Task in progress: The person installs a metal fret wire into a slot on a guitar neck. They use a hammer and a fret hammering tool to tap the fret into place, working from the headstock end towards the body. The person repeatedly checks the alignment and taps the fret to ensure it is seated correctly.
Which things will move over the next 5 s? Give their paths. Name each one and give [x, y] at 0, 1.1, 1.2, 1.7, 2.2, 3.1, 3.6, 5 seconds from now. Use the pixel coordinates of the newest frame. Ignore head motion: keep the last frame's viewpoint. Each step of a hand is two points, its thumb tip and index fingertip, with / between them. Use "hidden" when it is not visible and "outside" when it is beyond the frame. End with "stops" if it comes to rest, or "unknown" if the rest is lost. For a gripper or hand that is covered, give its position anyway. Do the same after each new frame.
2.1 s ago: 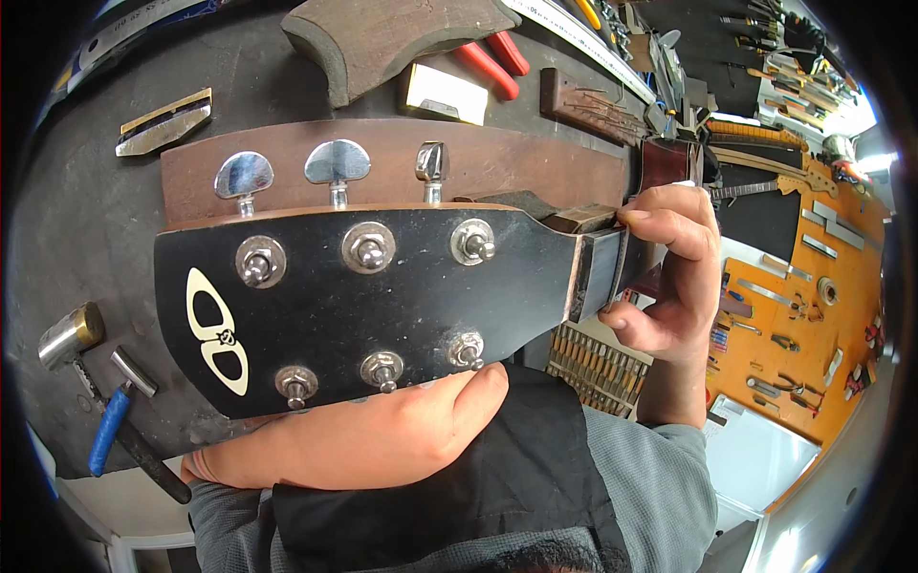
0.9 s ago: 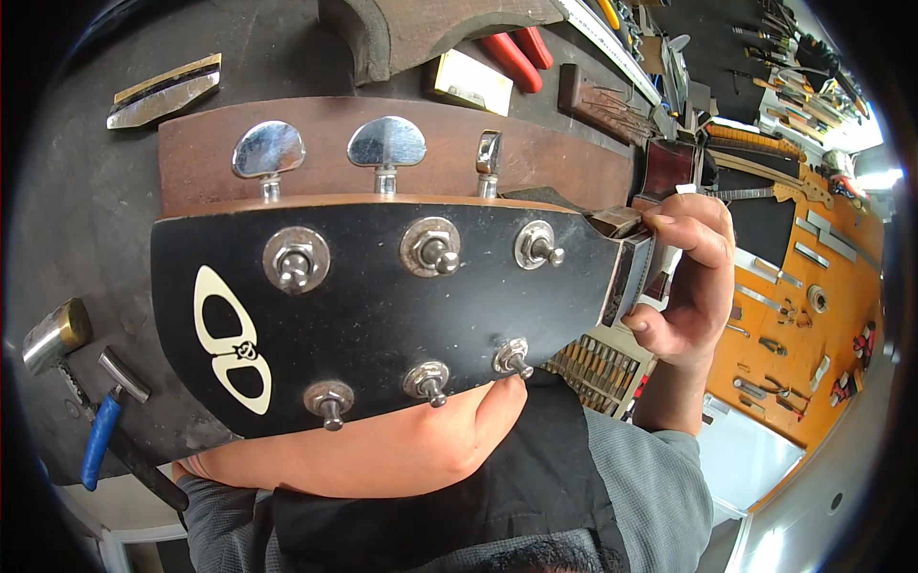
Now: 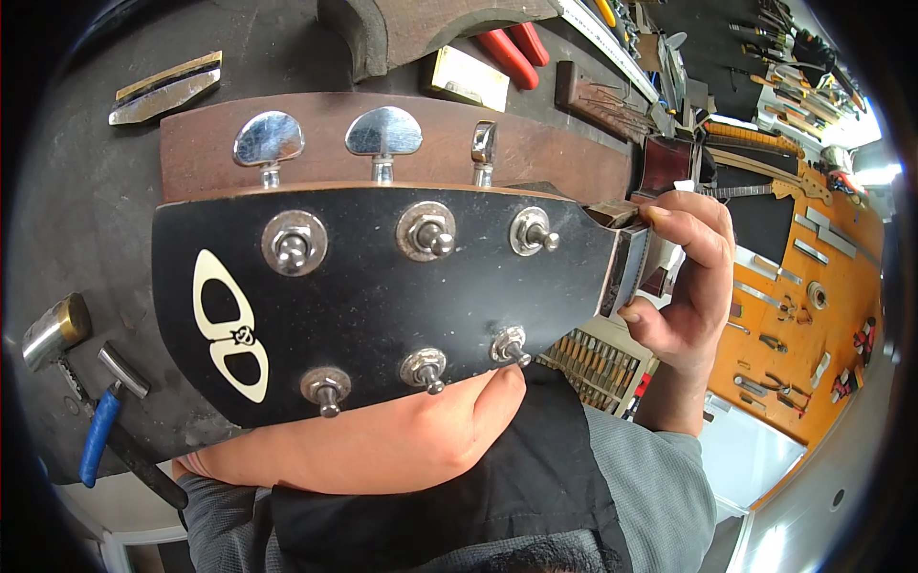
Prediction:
small blue-handled hammer: [105, 414] [91, 406] hidden [592, 302] [589, 306] hidden hidden hidden
steel and brass fret-setting block: [166, 90] [166, 90] [166, 90] [166, 90] [166, 90] [166, 90] [180, 80] [699, 309]
left hand: [479, 403]/[484, 377] [95, 427]/[73, 410] unknown
right hand: [598, 317]/[653, 211] [587, 275]/[635, 187] [580, 272]/[633, 194] [578, 280]/[632, 202] [579, 288]/[635, 206] [577, 280]/[630, 204] [578, 274]/[622, 238] [626, 345]/[768, 302]

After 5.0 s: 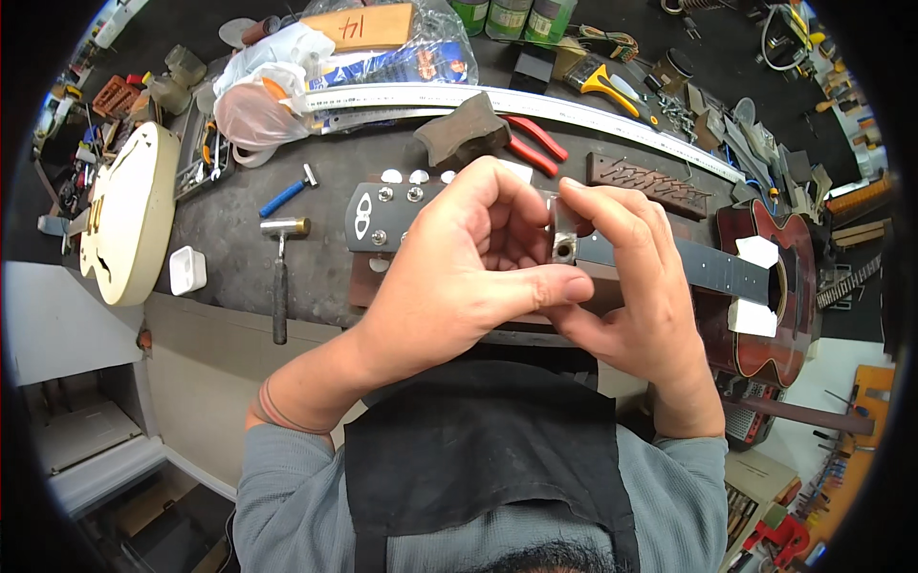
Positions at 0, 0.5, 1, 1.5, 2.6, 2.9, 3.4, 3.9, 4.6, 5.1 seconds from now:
brass-faced steel hammer with black handle: [281, 278] [281, 278] [281, 278] [281, 278] [281, 278] [281, 278] [270, 268] [264, 264] [602, 197] [596, 192]
steel and brass fret-setting block: [564, 233] [586, 227] [581, 238] [580, 236] [563, 203] [556, 201] [563, 230] [562, 230] hidden hidden
left hand: [580, 283]/[538, 221] [469, 208]/[453, 147] [356, 194]/[353, 156] [346, 201]/[341, 160] [532, 273]/[533, 255] [528, 277]/[543, 240] [335, 187]/[352, 159] [279, 262]/[268, 265] [506, 203]/[554, 192] [536, 218]/[556, 207]
right hand: [556, 296]/[566, 187] [566, 278]/[587, 181] [552, 292]/[584, 193] [552, 291]/[583, 190] [562, 271]/[575, 192] [549, 280]/[569, 188] [544, 284]/[567, 191] [538, 281]/[568, 190] [554, 289]/[577, 231] [620, 314]/[635, 257]

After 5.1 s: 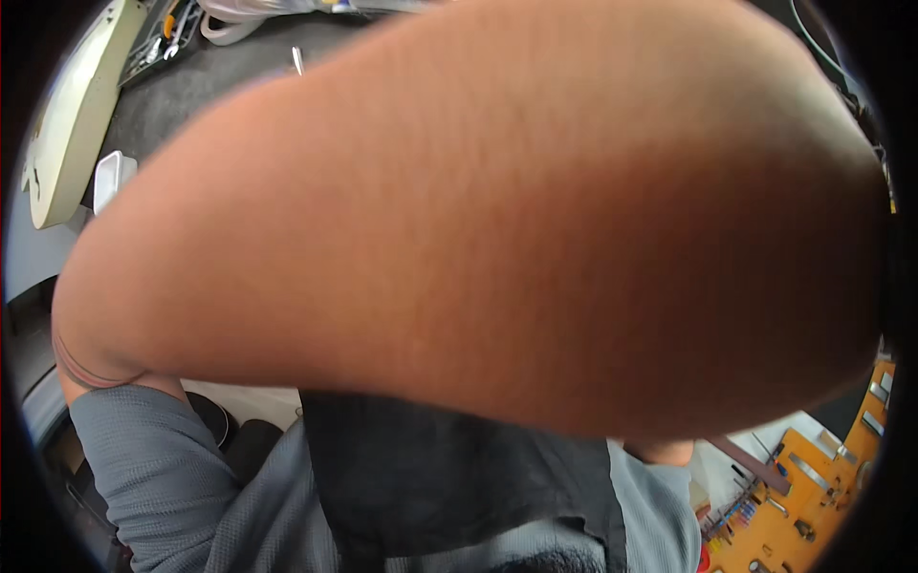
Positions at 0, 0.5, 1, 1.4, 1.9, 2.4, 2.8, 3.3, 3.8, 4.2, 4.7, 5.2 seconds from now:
brass-faced steel hammer with black handle: [759, 268] [755, 258] [806, 250] [763, 230] [841, 250] [622, 54] [548, 155] [826, 230] [443, 155] [451, 154] [767, 264] [564, 88]
steel and brass fret-setting block: hidden hidden hidden hidden hidden [652, 239] [638, 230] [622, 230] [601, 246] [613, 239] [615, 232] [615, 230]
left hand: [656, 240]/[684, 237] [657, 258]/[657, 235] [690, 263]/[693, 234] [671, 259]/[678, 228] [677, 255]/[687, 221] [600, 115]/[629, 81] [588, 214]/[629, 192] [829, 426]/[798, 183] [523, 221]/[534, 150] [524, 222]/[564, 167] [780, 385]/[780, 256] [743, 278]/[657, 118]
right hand: [633, 320]/[665, 267] [620, 292]/[652, 240] [612, 295]/[657, 229] [615, 292]/[661, 226] [615, 286]/[665, 213] [607, 283]/[660, 191] [603, 275]/[670, 196] [602, 265]/[646, 213] [581, 274]/[639, 211] [589, 280]/[648, 213] [586, 280]/[652, 210] [590, 272]/[652, 205]

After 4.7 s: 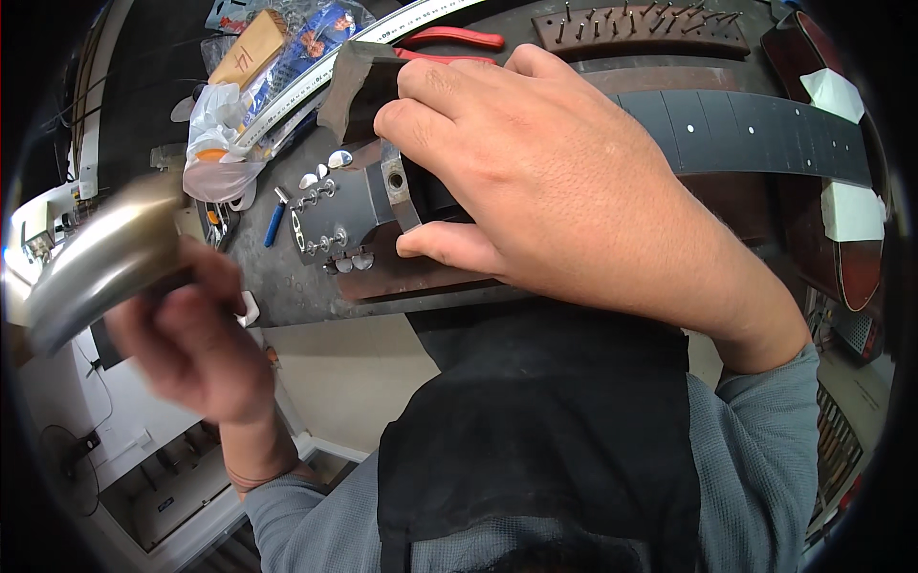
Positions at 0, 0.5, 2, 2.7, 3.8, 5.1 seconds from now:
brass-faced steel hammer with black handle: [169, 284] [187, 260] [253, 307] [271, 293] [269, 300] [288, 267]
steel and brass fret-setting block: [397, 186] [401, 183] [622, 325] hidden hidden [527, 172]
left hand: [178, 302]/[185, 251] [189, 272]/[199, 232] [261, 300]/[266, 296] [283, 291]/[275, 283] [282, 297]/[268, 287] [290, 269]/[286, 265]
right hand: [442, 231]/[414, 138] [443, 221]/[414, 133] [624, 403]/[598, 272] [566, 280]/[584, 216] [572, 288]/[575, 237] [502, 272]/[515, 63]

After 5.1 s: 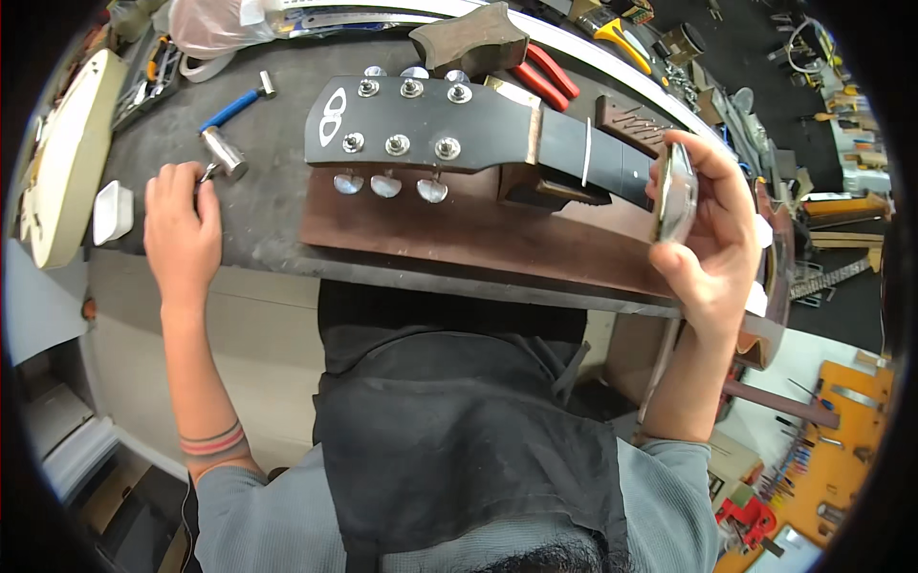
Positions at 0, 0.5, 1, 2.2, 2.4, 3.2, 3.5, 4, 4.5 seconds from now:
brass-faced steel hammer with black handle: [201, 180] [195, 192] [196, 193] [519, 70] [515, 57] [528, 37] hidden [519, 63] [579, 71]
steel and brass fret-setting block: [676, 195] [625, 164] [616, 163] [565, 149] [560, 141] [557, 142] [558, 140] [554, 140] [554, 148]
left hand: [203, 184]/[199, 177] [198, 188]/[194, 180] [196, 190]/[193, 183] [499, 93]/[547, 87] [495, 88]/[544, 75] [539, 24]/outside outside [520, 79]/[525, 37] [598, 95]/[566, 56]
right hand: [645, 248]/[674, 134] [591, 219]/[625, 116] [584, 228]/[618, 117] [554, 203]/[593, 108] [548, 201]/[589, 116] [549, 210]/[587, 128] stops

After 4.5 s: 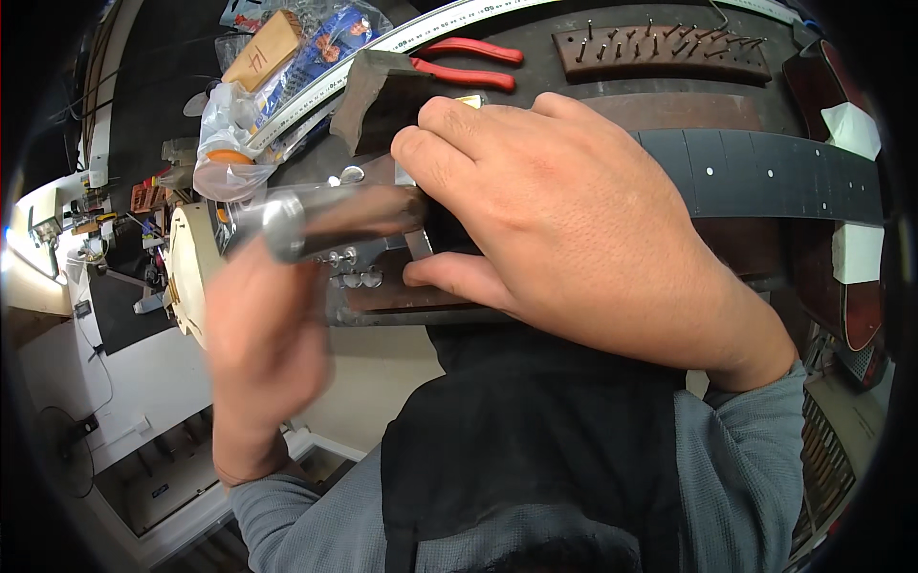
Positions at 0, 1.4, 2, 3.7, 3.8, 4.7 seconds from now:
brass-faced steel hammer with black handle: [273, 251] [281, 284] [283, 287] hidden hidden [293, 289]
steel and brass fret-setting block: [415, 215] [596, 264] [600, 262] hidden hidden [592, 235]
left hand: [255, 305]/[269, 237] [290, 284]/[285, 274] [288, 286]/[283, 274] unknown
right hand: [455, 267]/[434, 170] [593, 292]/[611, 221] [595, 286]/[617, 224] [508, 284]/[525, 139] [512, 287]/[522, 146] [295, 198]/[287, 197]

